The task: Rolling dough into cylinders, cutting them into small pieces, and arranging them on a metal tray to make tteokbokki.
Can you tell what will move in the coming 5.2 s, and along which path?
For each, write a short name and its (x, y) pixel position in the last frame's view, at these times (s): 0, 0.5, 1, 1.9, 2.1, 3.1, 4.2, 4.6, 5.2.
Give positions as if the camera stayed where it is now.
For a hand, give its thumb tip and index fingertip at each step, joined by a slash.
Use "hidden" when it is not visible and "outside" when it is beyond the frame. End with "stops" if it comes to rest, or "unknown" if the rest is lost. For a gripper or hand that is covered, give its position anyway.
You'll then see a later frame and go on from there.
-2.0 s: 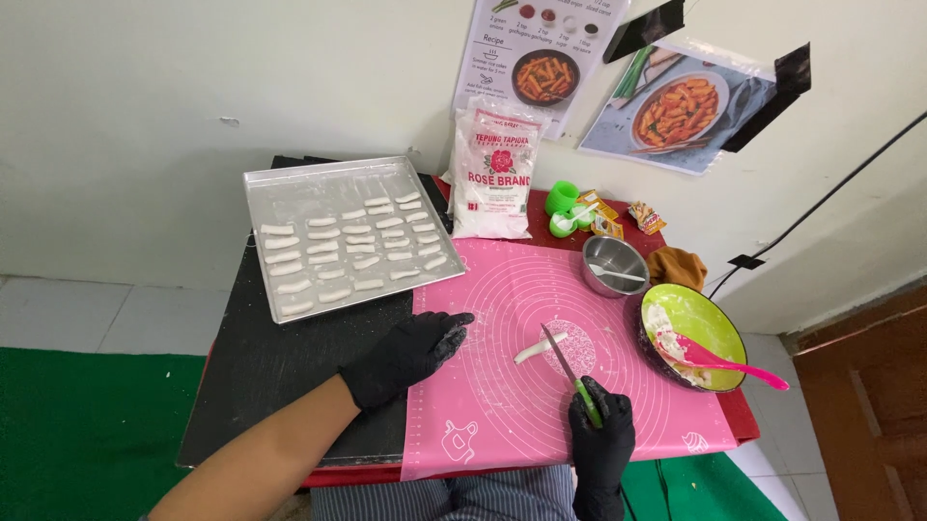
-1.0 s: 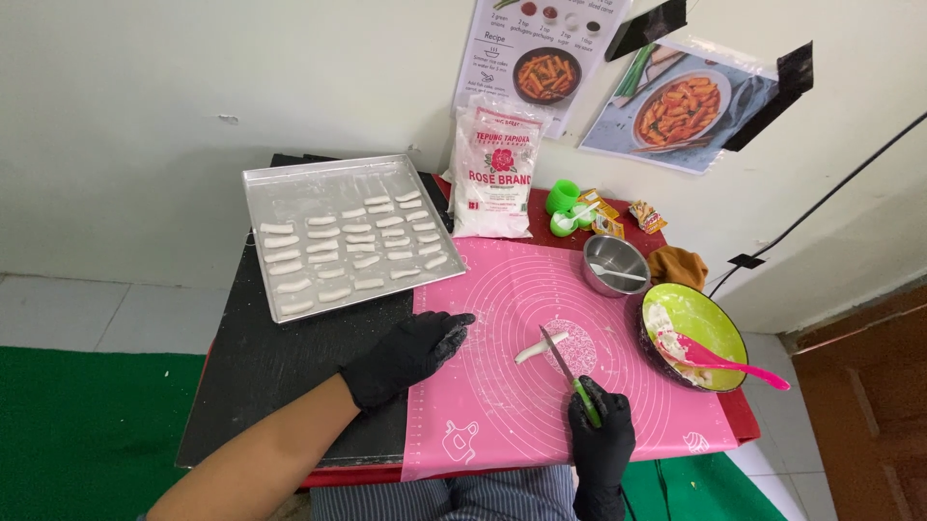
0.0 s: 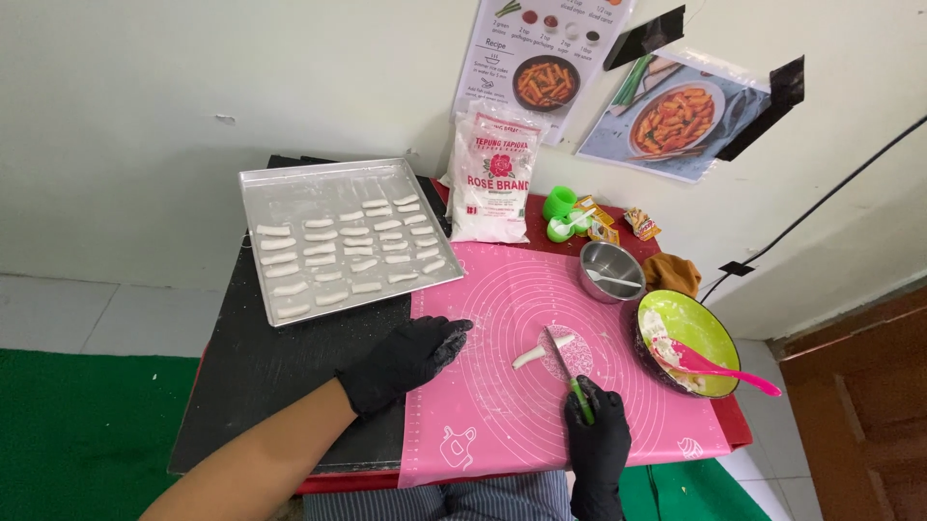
green-handled knife: (571, 378) (593, 382) (626, 376) hidden hidden hidden (629, 402) stops
white dough cylinder: (563, 340) (563, 340) (563, 340) (556, 343) (555, 345) (558, 346) (564, 351) (564, 352) (580, 318)
right hand: (574, 398)/(585, 378) (592, 398)/(606, 379) (612, 394)/(629, 374) (553, 350)/(543, 333) (553, 351)/(545, 336) (551, 350)/(545, 336) (561, 364)/(560, 337) (560, 359)/(556, 344) (593, 308)/(581, 304)

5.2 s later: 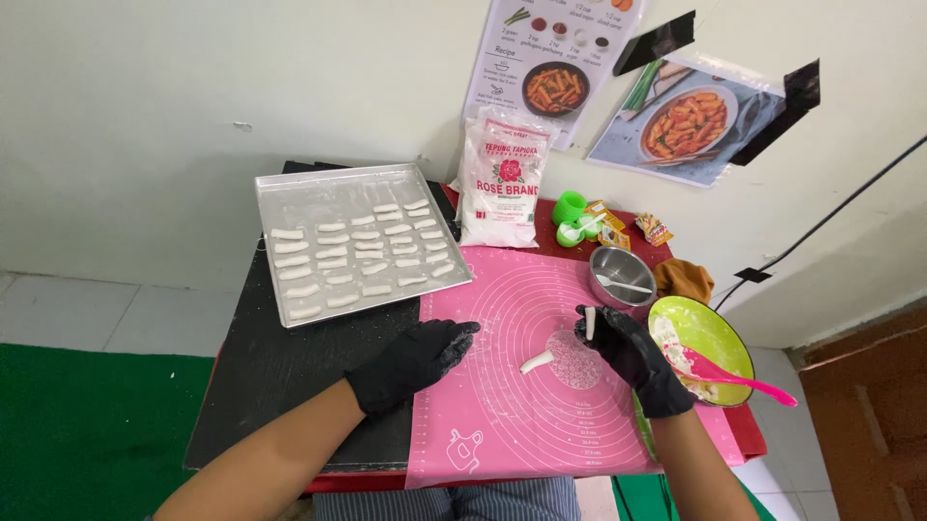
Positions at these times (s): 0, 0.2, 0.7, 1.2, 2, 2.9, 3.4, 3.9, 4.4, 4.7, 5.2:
white dough cylinder: (589, 323) (585, 318) (486, 256) (373, 204) (359, 209) stops
left hand: (468, 348)/(476, 326) (466, 349)/(473, 329) (470, 346)/(474, 328) (468, 341)/(487, 326) (460, 332)/(478, 303) (464, 335)/(480, 309) (464, 336)/(479, 309) (457, 330)/(478, 307) (459, 327)/(471, 310) (459, 332)/(478, 314) (456, 330)/(479, 315)
right hand: (604, 314)/(591, 309) (591, 308)/(580, 303) (499, 248)/(487, 242) (376, 201)/(366, 193) (361, 204)/(353, 202) (377, 215)/(356, 209) (384, 210)/(345, 200) (430, 201)/(404, 186) (529, 260)/(524, 245) (555, 327)/(545, 314) (547, 370)/(541, 345)

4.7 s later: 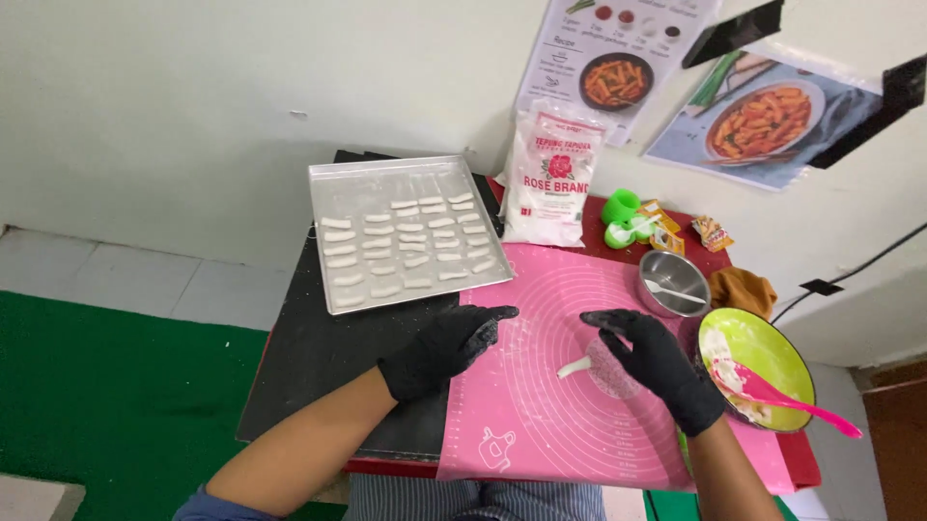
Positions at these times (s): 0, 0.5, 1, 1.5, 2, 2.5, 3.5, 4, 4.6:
green-handled knife: (678, 417) (678, 417) (678, 417) (678, 417) (678, 417) (678, 417) (678, 417) (690, 411) (700, 406)
right hand: (592, 332)/(583, 318) (581, 375)/(576, 349) (580, 368)/(574, 350) (586, 366)/(580, 347) (600, 347)/(595, 326) (529, 355)/(522, 312) (582, 364)/(576, 312) (650, 372)/(666, 342) (666, 422)/(687, 423)

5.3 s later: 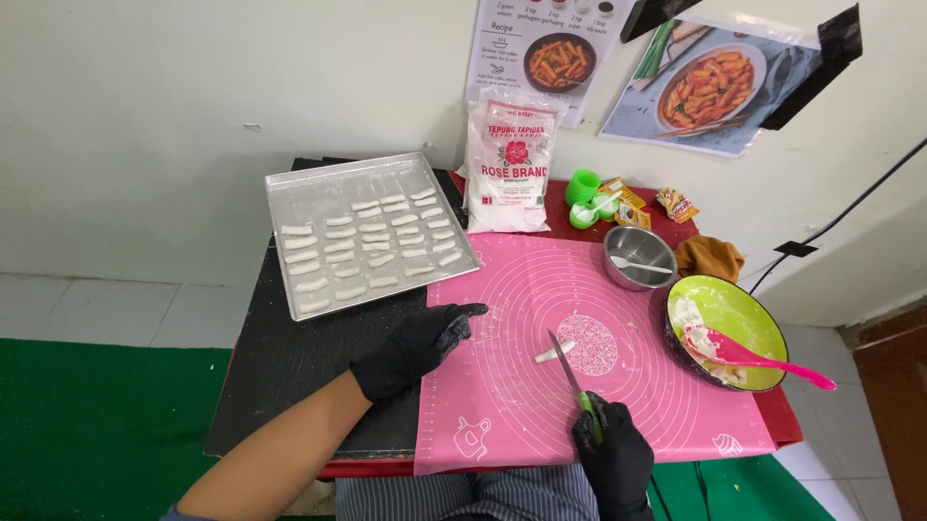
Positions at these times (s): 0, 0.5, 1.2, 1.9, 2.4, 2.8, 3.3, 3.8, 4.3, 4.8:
green-handled knife: (577, 386) (574, 387) (572, 387) (548, 392) (520, 392) (535, 383) (607, 372) (570, 388) stops
small white dough scrap: hidden hidden (543, 357) (515, 365) (488, 359) (483, 351) stops
left hand: (462, 323)/(485, 309) (463, 323)/(485, 309) (462, 326)/(485, 309) (465, 327)/(487, 312) (493, 370)/(490, 358) (489, 362)/(482, 353) stops
right hand: (581, 419)/(592, 394) (579, 418)/(590, 394) (577, 420)/(586, 392) (556, 423)/(565, 396) (537, 420)/(536, 392) (555, 410)/(554, 384) (619, 397)/(626, 377) (583, 421)/(589, 392) stops

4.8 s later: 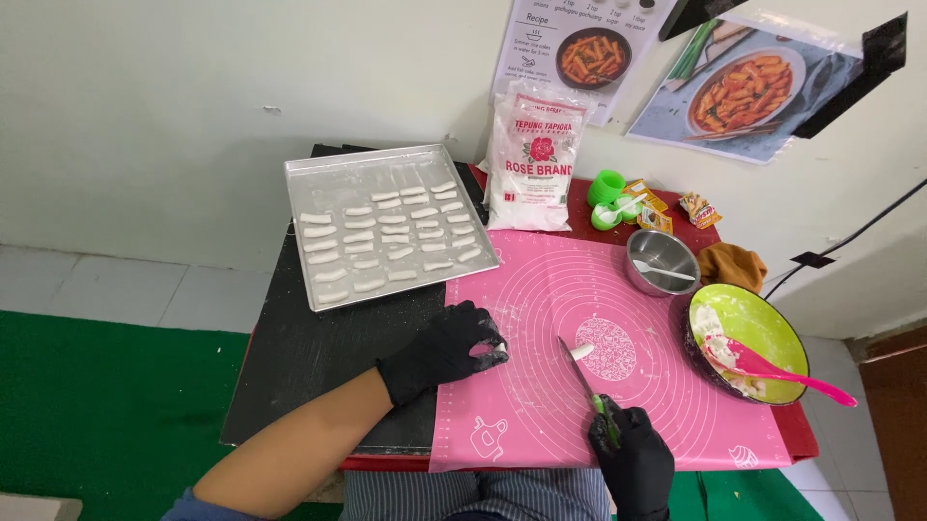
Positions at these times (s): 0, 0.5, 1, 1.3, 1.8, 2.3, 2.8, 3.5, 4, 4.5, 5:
green-handled knife: (591, 392) (571, 395) (533, 363) (528, 366) stops
small white dough scrap: (500, 347) (503, 335) (507, 322) (497, 322) (498, 327) (499, 333) stops
left hand: (506, 356)/(496, 349) (503, 344)/(503, 338) (483, 326)/(504, 318) (492, 335)/(509, 331) (497, 336)/(512, 341) stops
right hand: (595, 425)/(604, 396) (588, 419)/(585, 398) (547, 388)/(548, 365) (541, 391)/(540, 369) (545, 391)/(541, 372) stops

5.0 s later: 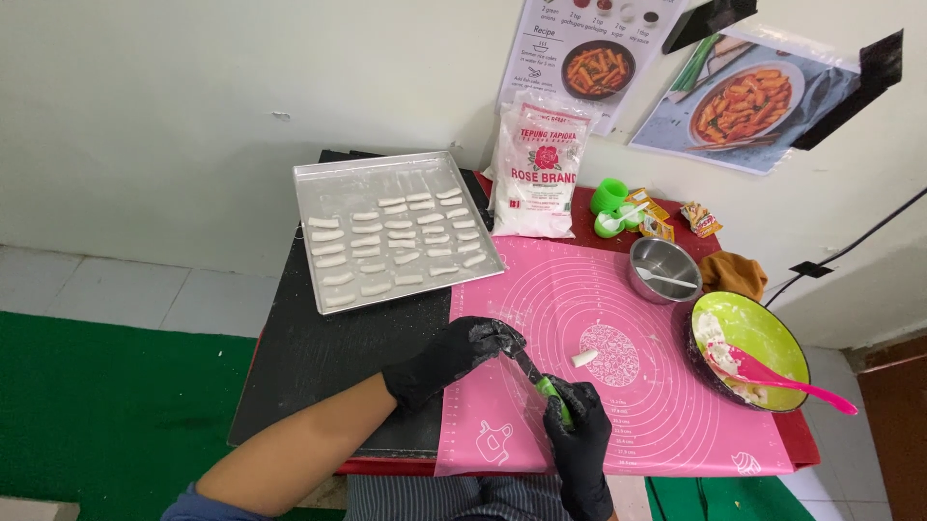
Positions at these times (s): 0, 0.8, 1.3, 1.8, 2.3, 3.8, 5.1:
green-handled knife: (537, 376) (539, 377) (540, 377) (538, 376) (540, 376) (559, 372) (631, 363)
small white dough scrap: (507, 346) (507, 345) (502, 343) (498, 341) (493, 339) (488, 324) (504, 331)
left hand: (505, 342)/(523, 345) (504, 339)/(524, 342) (510, 347)/(526, 344) (512, 350)/(521, 345) (511, 349)/(515, 342) (489, 305)/(504, 321) (506, 349)/(521, 336)
right hand: (554, 398)/(553, 379) (555, 399)/(555, 379) (555, 399)/(556, 379) (555, 399)/(554, 379) (556, 400)/(555, 379) (572, 392)/(569, 380) (627, 387)/(620, 356)

